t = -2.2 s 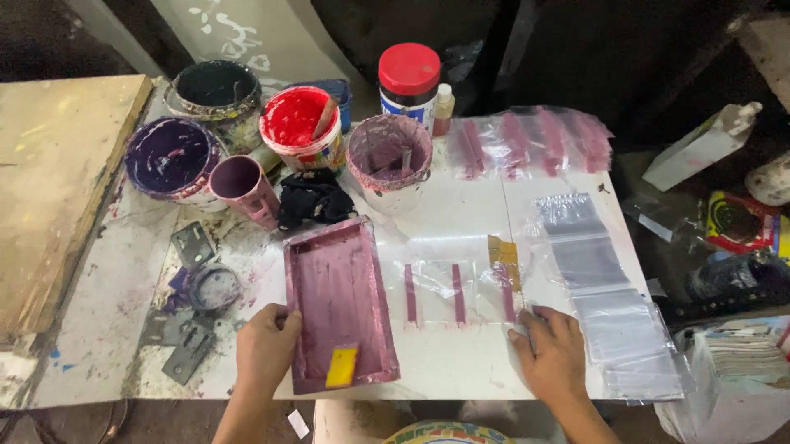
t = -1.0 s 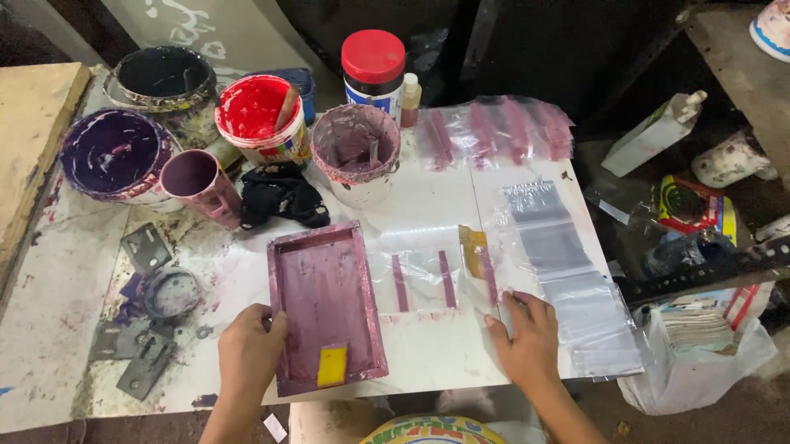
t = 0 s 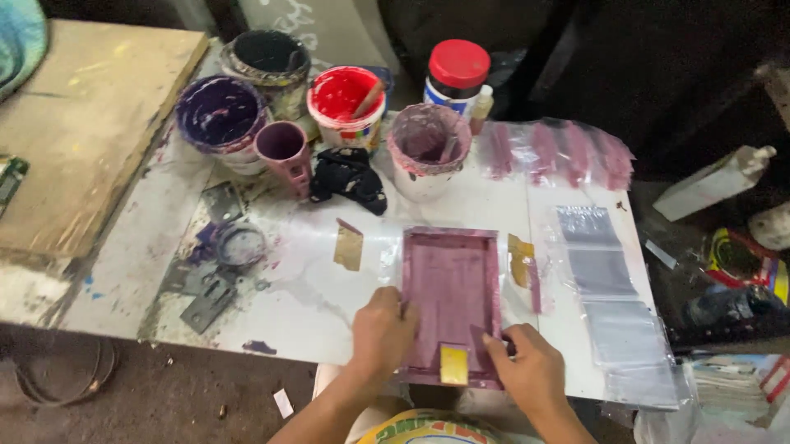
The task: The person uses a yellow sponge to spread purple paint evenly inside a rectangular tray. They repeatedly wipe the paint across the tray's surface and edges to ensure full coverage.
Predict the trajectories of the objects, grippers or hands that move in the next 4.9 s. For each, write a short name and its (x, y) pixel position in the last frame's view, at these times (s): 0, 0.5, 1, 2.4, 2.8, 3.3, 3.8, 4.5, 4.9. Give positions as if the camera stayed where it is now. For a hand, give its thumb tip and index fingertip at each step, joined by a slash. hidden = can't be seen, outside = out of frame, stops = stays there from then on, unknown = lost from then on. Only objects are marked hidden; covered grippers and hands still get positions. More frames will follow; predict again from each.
purple rectangular tray frame: (451, 306) (491, 308) (481, 317) (441, 292) (443, 283) (475, 294) (450, 295) (397, 278) (391, 276)
yellow sponge squeegee: (453, 364) (495, 367) (487, 376) (449, 346) (449, 337) (478, 350) (455, 351) (396, 329) (392, 327)
left hand: (411, 304)/(400, 311) (396, 286)/(380, 278) (395, 279)/(395, 258) (382, 281)/(382, 269) (363, 282)/(366, 268) (390, 288)/(389, 274) (391, 309)/(391, 302) (346, 296)/(352, 289) (345, 297)/(347, 289)
right hand: (490, 339)/(507, 347) (534, 343)/(554, 364) (521, 347)/(533, 366) (481, 317)/(502, 341) (481, 309)/(492, 330) (512, 324)/(516, 341) (490, 322)/(507, 345) (439, 313)/(438, 312) (438, 317)/(438, 304)

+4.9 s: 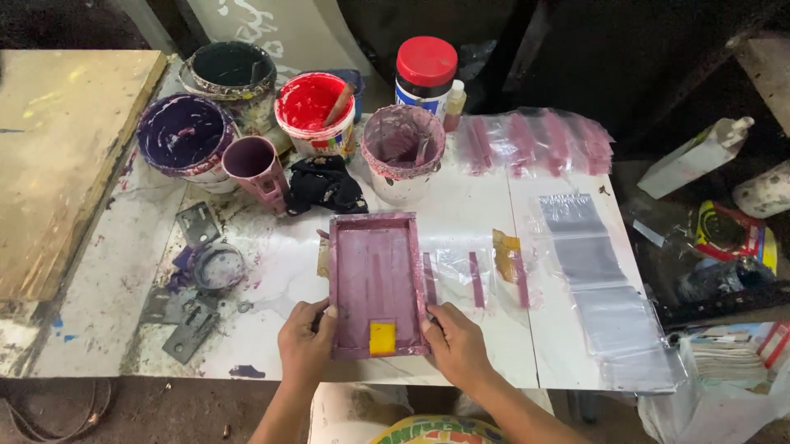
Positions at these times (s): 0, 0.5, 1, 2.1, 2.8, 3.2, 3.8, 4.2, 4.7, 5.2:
left hand: (330, 311)/(332, 302) (337, 307)/(340, 298) (338, 311)/(338, 300) (341, 312)/(334, 295) (339, 308)/(335, 293) (338, 305)/(335, 290) stops
right hand: (426, 323)/(427, 308) (427, 324)/(431, 308) (420, 322)/(433, 310) (420, 315)/(429, 310) (419, 314)/(428, 314) (418, 315)/(429, 308) (431, 315)/(425, 309) (416, 366)/(427, 311) (415, 351)/(429, 307) (419, 365)/(432, 314)

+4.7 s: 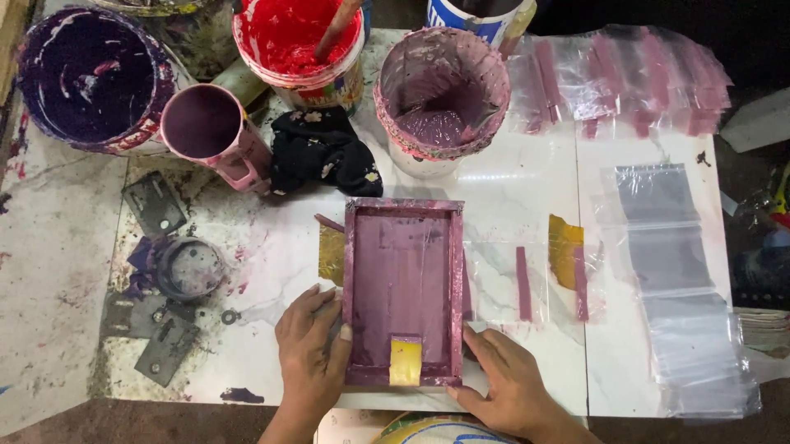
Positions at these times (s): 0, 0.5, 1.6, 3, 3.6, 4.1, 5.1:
right hand: (445, 383)/(463, 329) (446, 387)/(463, 324) (445, 380)/(463, 321) (453, 380)/(468, 318) (453, 382)/(462, 326) (564, 330)/(586, 304) (515, 356)/(525, 330)

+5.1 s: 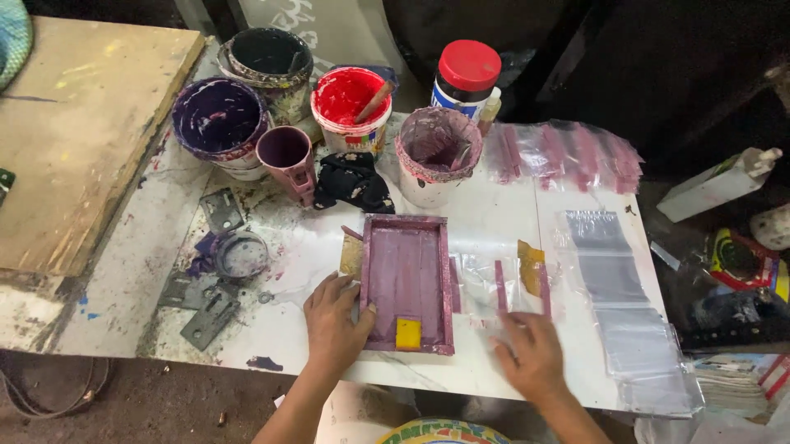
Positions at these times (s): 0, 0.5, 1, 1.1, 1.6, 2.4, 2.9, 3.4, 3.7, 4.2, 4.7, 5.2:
yellow sponge squeegee: (407, 333) (407, 333) (407, 333) (407, 333) (407, 333) (407, 333) (407, 333) (402, 332) (401, 326) (409, 270) (394, 250) (407, 334)
left hand: (369, 308)/(360, 289) (369, 308)/(360, 286) (380, 333)/(359, 295) (389, 344)/(361, 299) (385, 341)/(362, 300) (381, 338)/(363, 301) (396, 345)/(366, 305) (385, 339)/(365, 312) (388, 339)/(364, 294) (399, 349)/(367, 295) stops
right hand: (493, 338)/(500, 312) (481, 341)/(485, 319) (454, 365)/(457, 334) (447, 371)/(451, 334) (441, 377)/(447, 337) (443, 373)/(446, 339) (432, 356)/(439, 339) (399, 351)/(398, 336) (401, 335)/(399, 327) (410, 269)/(404, 269) (394, 251)/(393, 254) (409, 340)/(416, 338)

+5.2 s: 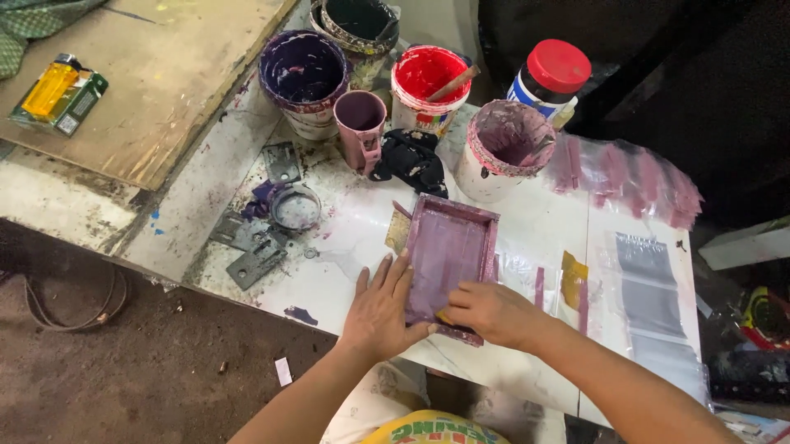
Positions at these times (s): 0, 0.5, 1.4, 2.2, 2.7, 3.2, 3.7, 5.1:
yellow sponge squeegee: (444, 316) (467, 226) (453, 242) (461, 249) (454, 241) (449, 234) (456, 236) (444, 298)
right hand: (450, 320)/(454, 321) (471, 233)/(474, 230) (454, 245)/(458, 246) (461, 253)/(465, 254) (437, 300)/(441, 298) (454, 238)/(449, 235) (461, 240)/(457, 239) (449, 298)/(440, 301)

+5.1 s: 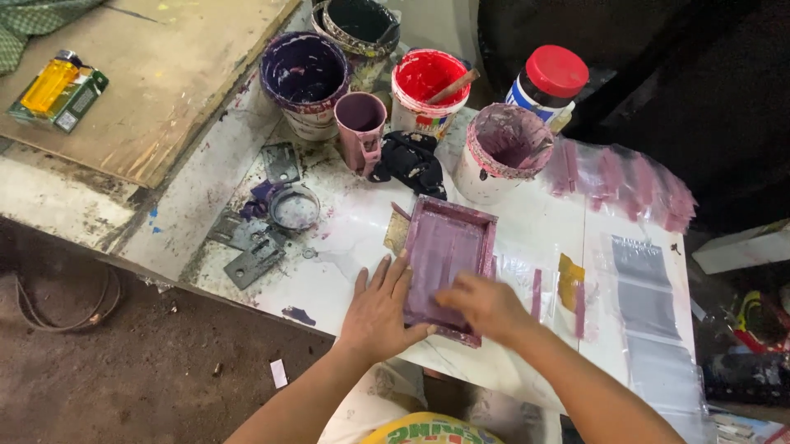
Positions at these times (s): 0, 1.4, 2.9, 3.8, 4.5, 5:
yellow sponge squeegee: (443, 297) (446, 262) (451, 245) (431, 295) (453, 284) (434, 300)
right hand: (448, 297)/(439, 300) (453, 270)/(446, 264) (455, 248)/(452, 247) (436, 304)/(432, 295) (451, 287)/(455, 288) (431, 304)/(434, 307)

